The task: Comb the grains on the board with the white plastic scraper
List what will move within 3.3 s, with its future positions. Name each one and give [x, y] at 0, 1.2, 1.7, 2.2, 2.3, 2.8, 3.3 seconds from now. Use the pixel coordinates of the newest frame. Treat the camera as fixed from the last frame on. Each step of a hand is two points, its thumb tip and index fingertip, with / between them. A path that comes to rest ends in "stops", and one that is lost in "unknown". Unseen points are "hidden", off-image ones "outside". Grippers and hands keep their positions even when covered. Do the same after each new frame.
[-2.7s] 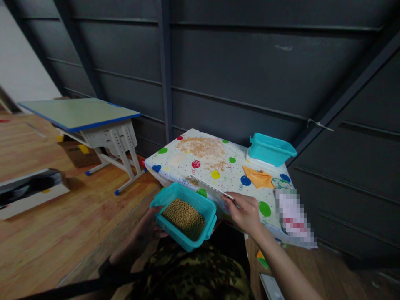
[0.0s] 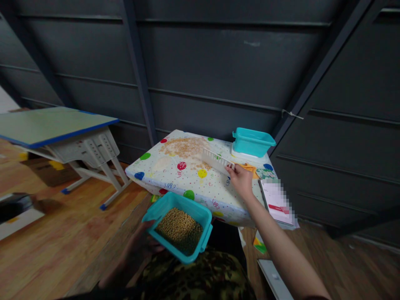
white slotted plastic scraper: [217, 163] [216, 175] [222, 183] [225, 187] [224, 188] [221, 191] [216, 185]
right hand: [227, 167]/[235, 176] [230, 180]/[232, 191] [236, 189]/[235, 194] [237, 194]/[237, 199] [237, 196]/[236, 200] [234, 200]/[233, 202] [228, 189]/[231, 197]

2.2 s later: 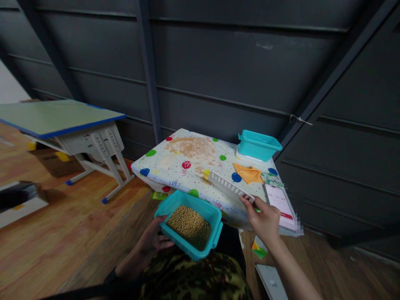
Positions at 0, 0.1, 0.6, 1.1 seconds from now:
white slotted plastic scraper: [230, 189] [229, 190] [226, 193] [221, 186]
right hand: [243, 197]/[242, 201] [242, 198]/[241, 202] [240, 202]/[238, 204] [234, 190]/[235, 199]

